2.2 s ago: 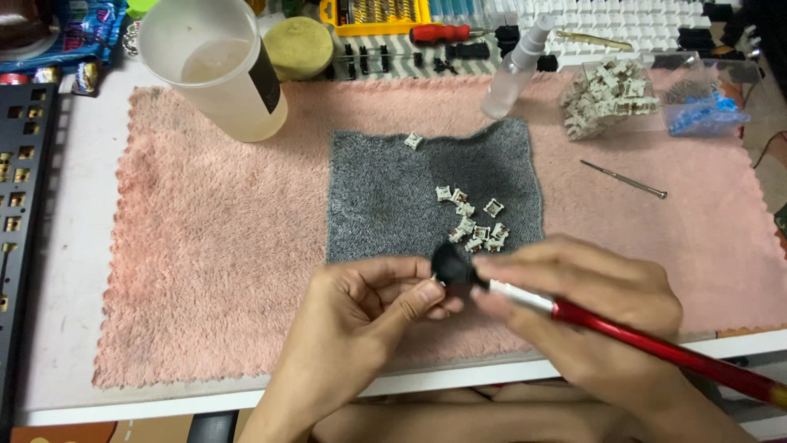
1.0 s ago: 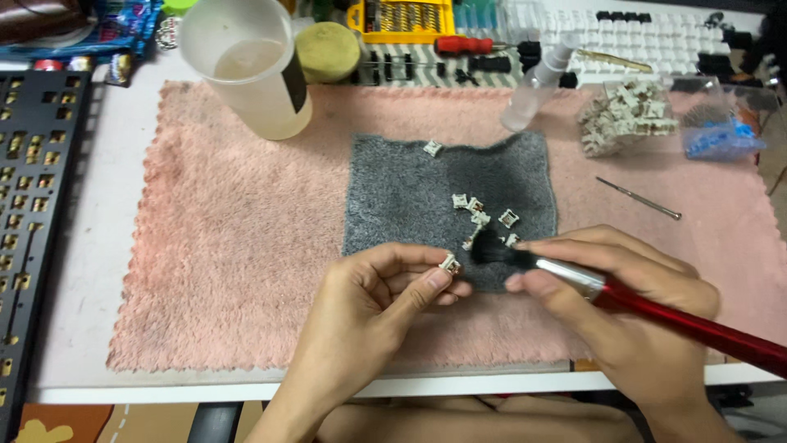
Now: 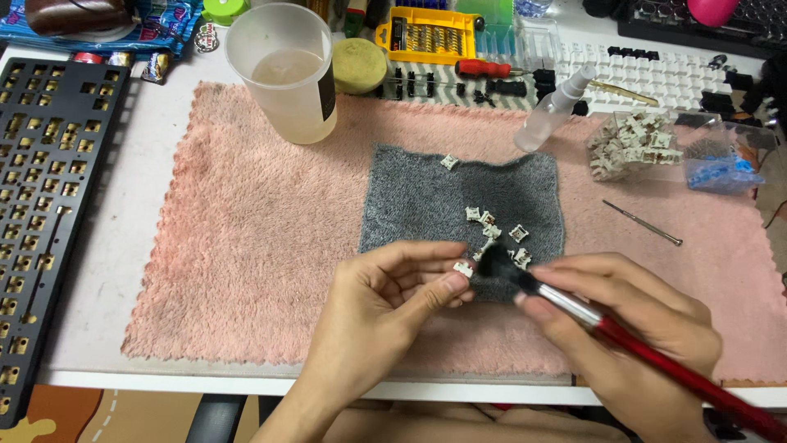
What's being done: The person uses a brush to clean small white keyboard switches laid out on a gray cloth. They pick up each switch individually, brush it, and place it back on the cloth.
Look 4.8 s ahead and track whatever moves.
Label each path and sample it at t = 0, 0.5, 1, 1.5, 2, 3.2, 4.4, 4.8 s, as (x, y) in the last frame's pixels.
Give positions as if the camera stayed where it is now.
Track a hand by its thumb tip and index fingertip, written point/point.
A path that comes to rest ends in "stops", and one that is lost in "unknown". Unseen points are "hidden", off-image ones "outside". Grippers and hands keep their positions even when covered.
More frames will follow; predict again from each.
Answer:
red-handled brush with black bristles: (630, 345) (636, 361) (634, 372) (633, 357) (629, 367) (579, 357) (704, 290) (731, 204)
small white keyboard switch: (464, 267) (469, 275) (471, 282) (470, 286) (467, 266) (488, 286) (642, 187) hidden
left hand: (464, 286)/(466, 253) (467, 290)/(471, 272) (468, 296)/(481, 271) (464, 298)/(474, 276) (466, 278)/(483, 256) (469, 294)/(494, 292) (509, 292)/(510, 267) (492, 279)/(490, 242)
right hand: (523, 298)/(534, 276) (516, 328)/(525, 299) (509, 343)/(517, 311) (519, 323)/(523, 292) (514, 324)/(521, 294) (505, 313)/(503, 263) (643, 205)/(643, 178) (691, 140)/(702, 102)

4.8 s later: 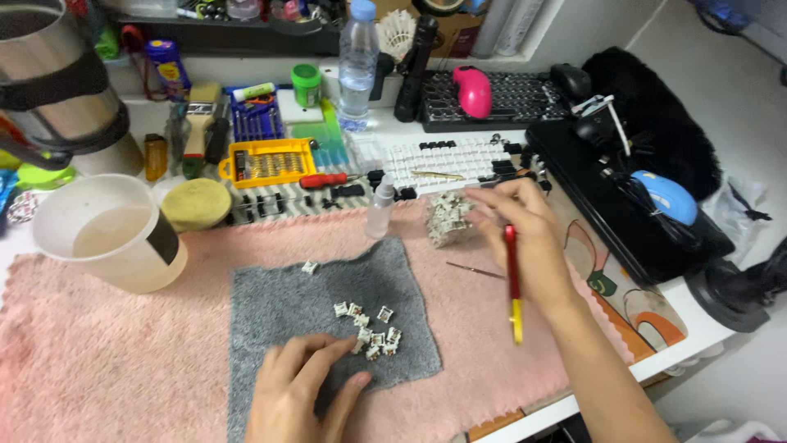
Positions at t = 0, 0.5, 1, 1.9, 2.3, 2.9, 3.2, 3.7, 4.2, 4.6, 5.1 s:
red-handled brush with black bristles: (512, 256) (521, 346) (500, 376) (514, 398) (515, 373) (512, 365) (510, 343) (508, 336) (505, 344) (517, 338) (514, 383)
small white keyboard switch: (359, 346) (357, 346) (356, 355) (371, 383) (380, 390) (372, 389) (376, 390) (377, 390) (373, 393) (365, 383) (379, 381)
left hand: (366, 374)/(355, 340) (356, 356)/(354, 343) (363, 377)/(346, 343) (374, 395)/(370, 374) (376, 395)/(380, 380) (364, 394)/(370, 373) (368, 394)/(373, 377) (369, 396)/(377, 379) (368, 398)/(372, 379) (358, 389)/(361, 374) (363, 395)/(380, 375)
right hand: (472, 216)/(467, 190) (462, 298)/(474, 271) (410, 380)/(394, 350) (415, 398)/(401, 373) (418, 378)/(402, 369) (422, 374)/(398, 378) (423, 362)/(402, 375) (425, 355)/(401, 362) (422, 362)/(398, 371) (431, 360)/(412, 366) (419, 370)/(410, 362)

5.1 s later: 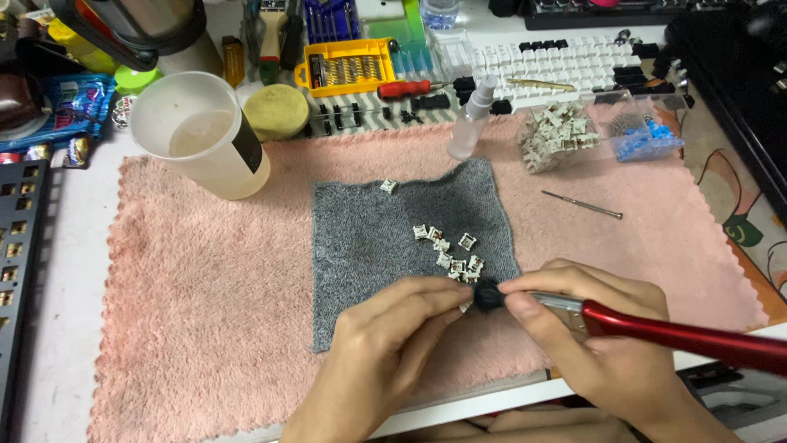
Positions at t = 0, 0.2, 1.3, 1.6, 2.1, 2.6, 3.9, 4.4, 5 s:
red-handled brush with black bristles: (639, 329) (633, 322) (671, 312) (660, 334) (639, 358) (647, 350) (615, 376) (634, 362) (585, 347)
small white keyboard switch: (466, 305) (464, 304) (466, 303) (458, 296) (457, 288) (456, 286) (451, 288) (444, 286) (463, 290)
left hand: (454, 316)/(472, 300) (454, 320)/(469, 287) (465, 318)/(471, 287) (457, 310)/(464, 285) (450, 299)/(463, 277) (450, 302)/(466, 281) (435, 290)/(463, 285) (433, 289)/(454, 276) (455, 295)/(441, 251)
right hand: (516, 300)/(504, 291) (511, 305)/(498, 298) (538, 300)/(507, 290) (522, 310)/(497, 297) (507, 326)/(489, 309) (511, 316)/(491, 301) (488, 340)/(473, 318) (494, 327)/(478, 303) (526, 291)/(508, 263)

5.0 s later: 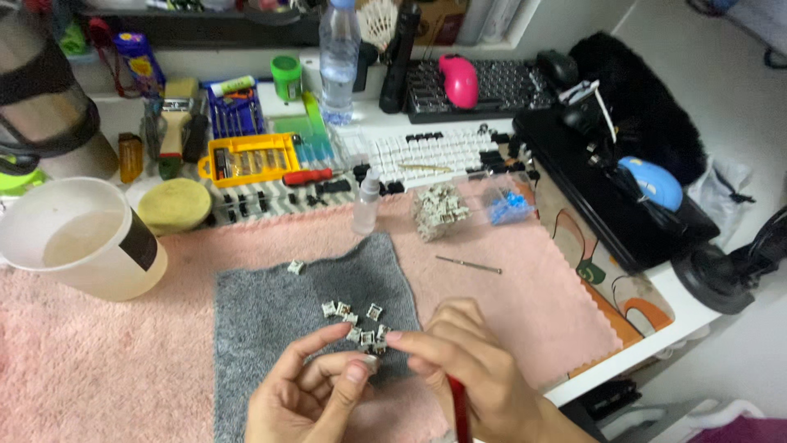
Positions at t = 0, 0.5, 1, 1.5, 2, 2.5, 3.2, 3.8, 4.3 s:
red-handled brush with black bristles: (460, 404) (472, 278) (445, 199) (442, 194) (399, 267) (398, 265) (445, 158) (436, 176) (518, 153)
small white keyboard switch: (370, 363) (442, 235) hidden hidden hidden hidden hidden hidden hidden
left hand: (362, 370)/(347, 327) (359, 327)/(357, 304) (282, 303)/(286, 290) (279, 299)/(276, 276) (280, 305)/(279, 285) (281, 305)/(282, 288) (282, 305)/(283, 290) (284, 309)/(285, 290) (284, 291)/(281, 270)
right hand: (409, 360)/(391, 336) (445, 247)/(438, 226) (437, 192)/(421, 184) (457, 181)/(413, 177) (412, 234)/(424, 241) (409, 241)/(415, 241) (421, 187)/(425, 180) (419, 197)/(419, 191) (486, 182)/(471, 209)

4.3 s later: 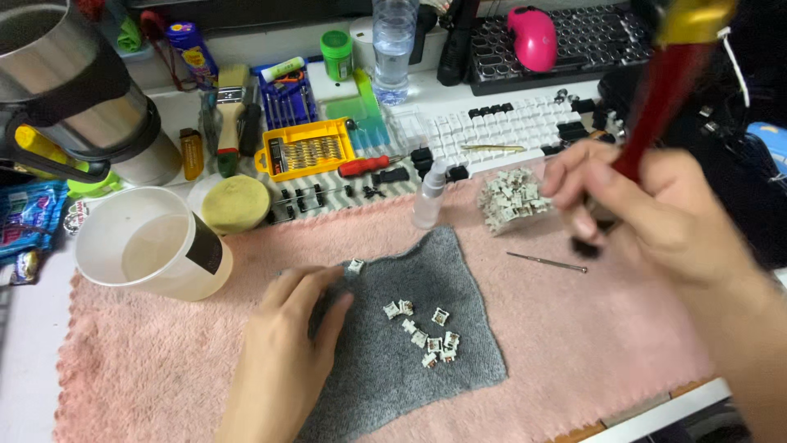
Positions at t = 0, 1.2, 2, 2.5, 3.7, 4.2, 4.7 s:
red-handled brush with black bristles: (637, 141) (487, 286) (482, 299) (484, 297) (519, 276) (509, 287) (504, 297)
small white keyboard switch: (355, 266) (388, 286) (384, 283) (390, 285) (366, 264) (378, 277) (377, 274)
left hand: (347, 299)/(343, 275) (386, 298)/(386, 273) (377, 284)/(379, 272) (383, 289)/(382, 276) (362, 272)/(365, 256) (371, 277)/(375, 260) (370, 275)/(370, 262)
right hand: (589, 179)/(565, 212) (430, 295)/(429, 258) (416, 294)/(408, 274) (416, 291)/(406, 269) (442, 267)/(439, 253) (424, 289)/(421, 267) (419, 299)/(418, 278)

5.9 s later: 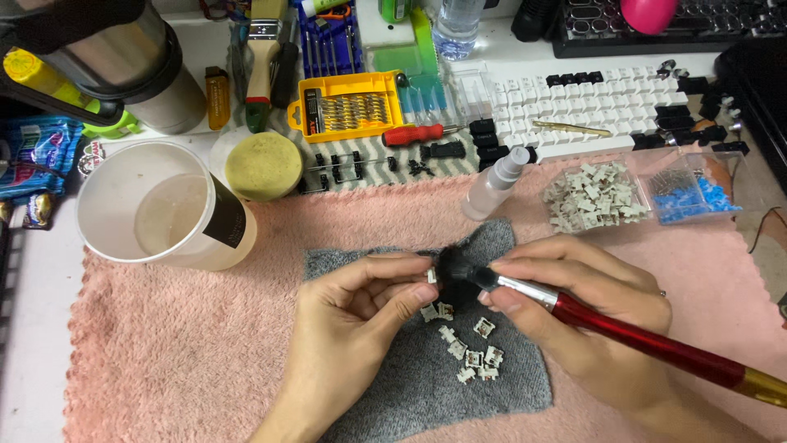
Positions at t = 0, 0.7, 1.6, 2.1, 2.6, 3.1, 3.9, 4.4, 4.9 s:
red-handled brush with black bristles: (605, 327) (602, 327) (596, 349) (567, 383) (548, 387) (572, 360) (736, 259) outside (637, 332)
small white keyboard switch: (432, 276) (432, 274) (424, 275) (422, 267) (414, 261) (401, 265) (669, 153) hidden hidden
small white keyboard switch: (429, 313) (429, 313) (429, 313) (429, 313) (429, 313) (429, 313) (429, 313) (431, 302) (433, 289)
left hand: (432, 296)/(428, 266) (425, 287)/(420, 233) (421, 284)/(433, 260) (409, 280)/(427, 260) (398, 274)/(410, 248) (396, 270)/(406, 246) (429, 335)/(426, 286) (428, 314)/(427, 296) (433, 307)/(442, 270)
right hand: (494, 295)/(496, 267) (489, 292)/(493, 264) (478, 322)/(479, 296) (475, 340)/(469, 305) (457, 332)/(462, 302) (505, 298)/(482, 283) (677, 159)/(672, 138) (746, 172)/(706, 121) (541, 293)/(543, 268)

